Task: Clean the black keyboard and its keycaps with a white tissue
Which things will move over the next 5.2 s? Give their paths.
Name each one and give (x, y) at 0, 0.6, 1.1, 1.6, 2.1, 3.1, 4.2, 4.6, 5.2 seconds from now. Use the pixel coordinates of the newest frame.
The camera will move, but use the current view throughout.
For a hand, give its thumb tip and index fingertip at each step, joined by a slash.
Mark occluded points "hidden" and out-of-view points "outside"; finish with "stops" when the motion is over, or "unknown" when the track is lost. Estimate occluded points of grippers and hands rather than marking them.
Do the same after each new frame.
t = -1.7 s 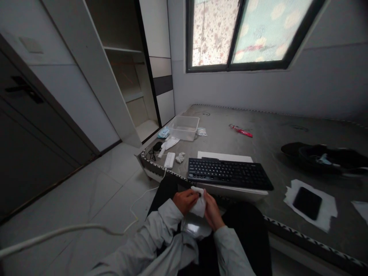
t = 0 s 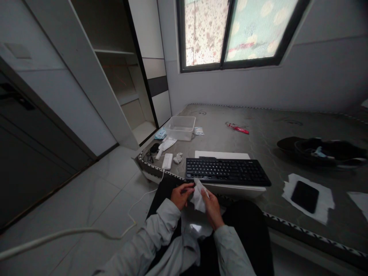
left hand: (193, 189)/(193, 185) (194, 193)/(197, 186) (196, 195)/(195, 192) (196, 197)/(195, 192) (195, 195)/(193, 193) (196, 197)/(193, 195) (191, 190)/(193, 187) (197, 196)/(196, 194) (196, 196)/(197, 190)
right hand: (203, 190)/(199, 186) (200, 191)/(199, 190) (198, 193)/(195, 190) (198, 193)/(197, 192) (197, 194)/(197, 192) (197, 194)/(194, 194) (201, 191)/(197, 191) stops

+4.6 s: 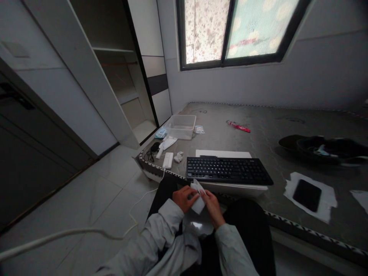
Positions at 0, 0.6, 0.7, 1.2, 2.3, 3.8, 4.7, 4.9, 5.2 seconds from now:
black keycap: (197, 192) (196, 192) (195, 192) (193, 185) (192, 172) (192, 174) stops
left hand: (198, 196)/(197, 193) (197, 195)/(198, 190) (197, 195)/(197, 190) (191, 186)/(191, 183) (193, 173)/(194, 173) (194, 176)/(195, 173) (193, 182)/(195, 175) stops
right hand: (201, 191)/(198, 191) (202, 190)/(197, 190) (202, 190)/(197, 190) (200, 192)/(200, 198) (194, 192)/(193, 197) (193, 192)/(192, 197) stops

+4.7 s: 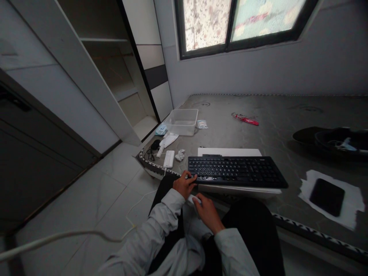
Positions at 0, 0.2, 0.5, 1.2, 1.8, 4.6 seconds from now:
white tissue: (194, 200) (194, 201) (193, 202) (194, 205) (199, 205) (208, 187)
left hand: (195, 185)/(197, 177) (195, 185)/(196, 177) (196, 185)/(196, 177) (195, 186)/(199, 178) (208, 187)/(209, 179) (182, 175)/(183, 172)
right hand: (195, 198)/(194, 204) (194, 199)/(194, 204) (195, 200)/(194, 206) (195, 203)/(193, 209) (198, 204)/(192, 201) (210, 188)/(207, 190)

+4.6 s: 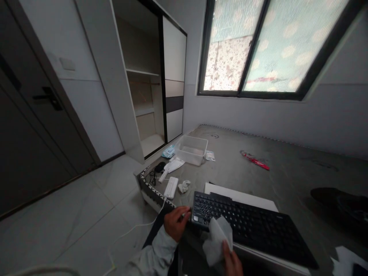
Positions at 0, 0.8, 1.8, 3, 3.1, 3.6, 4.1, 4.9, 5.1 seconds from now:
white tissue: (218, 239) (209, 264) (210, 260) (213, 256) (212, 257) (212, 258) (211, 257) (207, 254) (208, 256)
black keycap: (189, 214) hidden hidden (212, 245) (211, 246) (209, 244) (208, 245) hidden hidden
left hand: (189, 216)/(191, 211) (211, 267)/(214, 245) (212, 254)/(212, 237) (215, 250)/(213, 245) (217, 256)/(213, 246) (213, 248)/(210, 244) (213, 249)/(211, 244) unknown
right hand: (222, 243)/(214, 243) (214, 258)/(207, 250) (216, 252)/(209, 250) (219, 248)/(212, 247) (216, 249)/(214, 249) (217, 249)/(214, 244) (217, 250)/(215, 245) (215, 249)/(211, 241) (214, 250)/(209, 241)

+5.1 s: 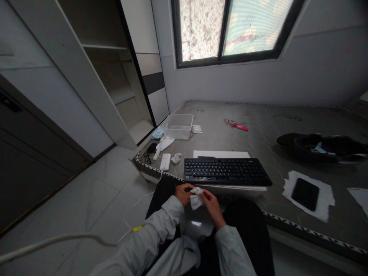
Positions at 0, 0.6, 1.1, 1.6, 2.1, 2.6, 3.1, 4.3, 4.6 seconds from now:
white tissue: (196, 198) (198, 199) (198, 199) (200, 192) (200, 194) (201, 202) (201, 200) (207, 196) (207, 196)
black keycap: hidden hidden hidden hidden (197, 191) (200, 195) (200, 193) (204, 199) (205, 202)
left hand: (198, 192)/(195, 191) (198, 191)/(197, 190) (199, 191)/(196, 188) (200, 192)/(197, 186) (201, 195)/(199, 189) (202, 198)/(201, 192) (201, 196)/(201, 191) (203, 202)/(204, 200) (204, 206)/(207, 204)
right hand: (200, 193)/(197, 189) (200, 192)/(198, 189) (201, 192)/(199, 191) (204, 191)/(203, 190) (203, 191)/(202, 192) (203, 191)/(200, 192) (205, 190)/(202, 193) (215, 188)/(209, 186) (215, 187)/(208, 187)

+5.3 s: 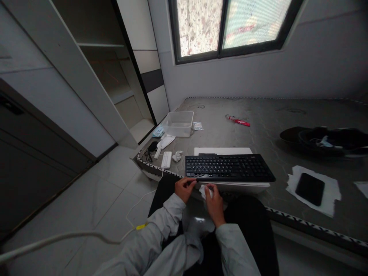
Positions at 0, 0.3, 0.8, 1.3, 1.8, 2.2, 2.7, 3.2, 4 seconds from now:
white tissue: (205, 192) (201, 193) (196, 190) (196, 189) (195, 189) (195, 190) hidden hidden (193, 188)
black keycap: (196, 180) (194, 174) (195, 174) (195, 173) (195, 173) (195, 175) (194, 175) (194, 175) hidden
left hand: (195, 181)/(196, 180) (194, 175)/(195, 174) (196, 174)/(198, 174) (195, 173)/(197, 173) (195, 171)/(197, 172) (195, 172)/(196, 172) (194, 174)/(193, 170) (192, 172)/(190, 171) (182, 156)/(183, 156)
right hand: (206, 187)/(206, 187) (203, 189)/(202, 179) (198, 185)/(199, 176) (197, 184)/(198, 174) (197, 185)/(198, 175) (196, 185)/(198, 175) (198, 186)/(197, 176) (198, 188)/(197, 176) (195, 186)/(193, 180)

